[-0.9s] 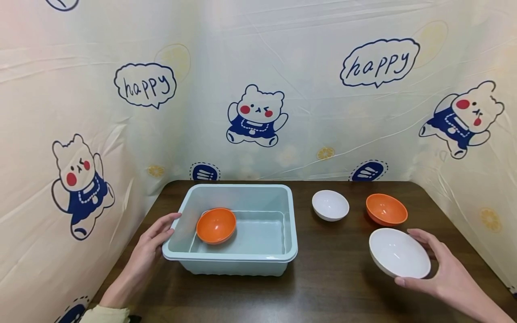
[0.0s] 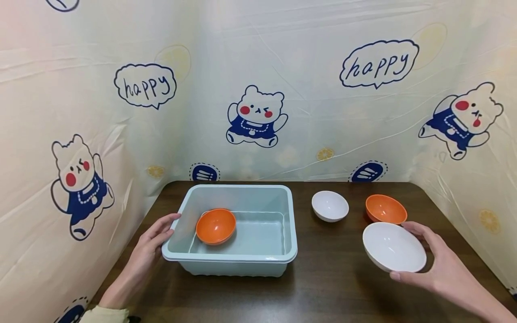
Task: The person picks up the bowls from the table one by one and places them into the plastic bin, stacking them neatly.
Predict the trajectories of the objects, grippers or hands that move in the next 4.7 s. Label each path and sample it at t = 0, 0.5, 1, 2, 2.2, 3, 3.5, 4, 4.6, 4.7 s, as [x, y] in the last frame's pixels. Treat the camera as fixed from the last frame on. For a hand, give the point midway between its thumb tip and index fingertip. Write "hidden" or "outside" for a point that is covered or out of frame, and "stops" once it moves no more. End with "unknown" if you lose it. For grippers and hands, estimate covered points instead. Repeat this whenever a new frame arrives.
white bowl: [393, 249] [391, 245] [388, 242] [371, 231] [367, 230] [353, 222] [338, 217] [331, 215] [317, 211] [313, 210]
right hand: [389, 247] [387, 244] [384, 241] [364, 231] [359, 229] [347, 222] [333, 216] [326, 214] [312, 209] [308, 209]

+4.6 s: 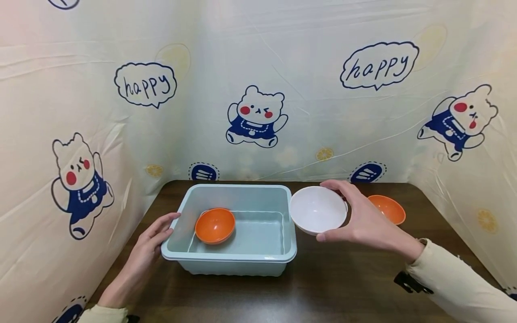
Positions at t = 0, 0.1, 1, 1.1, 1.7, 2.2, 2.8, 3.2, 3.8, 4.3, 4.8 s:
white bowl: [317, 211] [313, 210] [290, 209] [287, 208] [271, 207] [254, 203] [239, 203] [225, 205] [214, 204] [207, 208] [205, 210]
right hand: [312, 210] [308, 209] [285, 208] [281, 207] [264, 207] [248, 202] [232, 202] [219, 203] [208, 202] [202, 206] [200, 209]

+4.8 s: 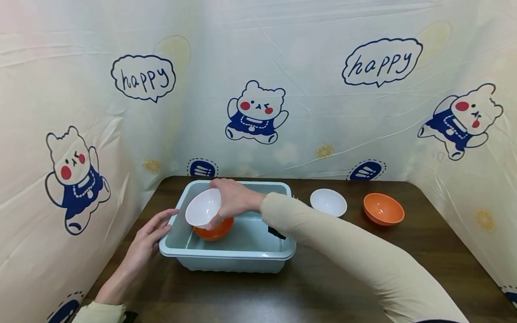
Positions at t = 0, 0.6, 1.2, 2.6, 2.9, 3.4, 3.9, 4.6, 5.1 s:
white bowl: [204, 207] [206, 212] [209, 215] [209, 220] stops
right hand: [199, 206] [201, 209] [204, 214] [204, 220] [203, 221] [203, 224] [204, 223] [204, 224] [200, 217]

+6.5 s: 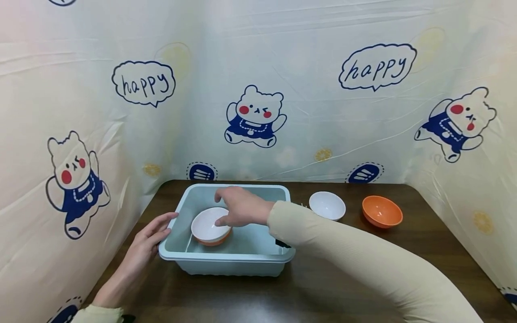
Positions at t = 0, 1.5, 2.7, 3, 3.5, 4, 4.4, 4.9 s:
right hand: [207, 213] [239, 216] [273, 232] [281, 235] [292, 240] [301, 242] [312, 235] [321, 225]

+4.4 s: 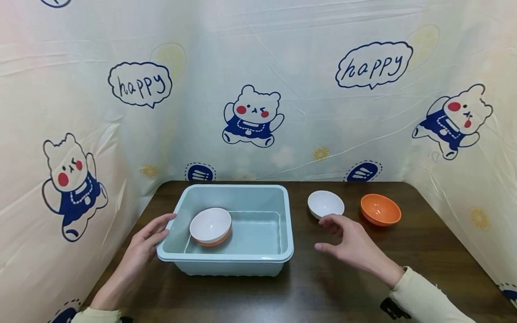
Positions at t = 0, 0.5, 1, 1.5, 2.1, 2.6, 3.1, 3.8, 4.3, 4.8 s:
right hand: [310, 235] [319, 224] [322, 214] [324, 206] stops

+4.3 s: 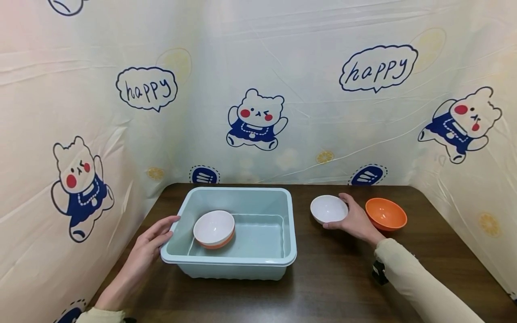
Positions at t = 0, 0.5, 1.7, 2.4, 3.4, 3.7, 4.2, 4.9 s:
white bowl: [329, 210] [330, 211] [334, 213] [336, 214] [335, 213] [332, 213] [326, 212] [315, 210]
right hand: [326, 208] [326, 209] [331, 212] [333, 212] [332, 211] [329, 211] [323, 209] [311, 208]

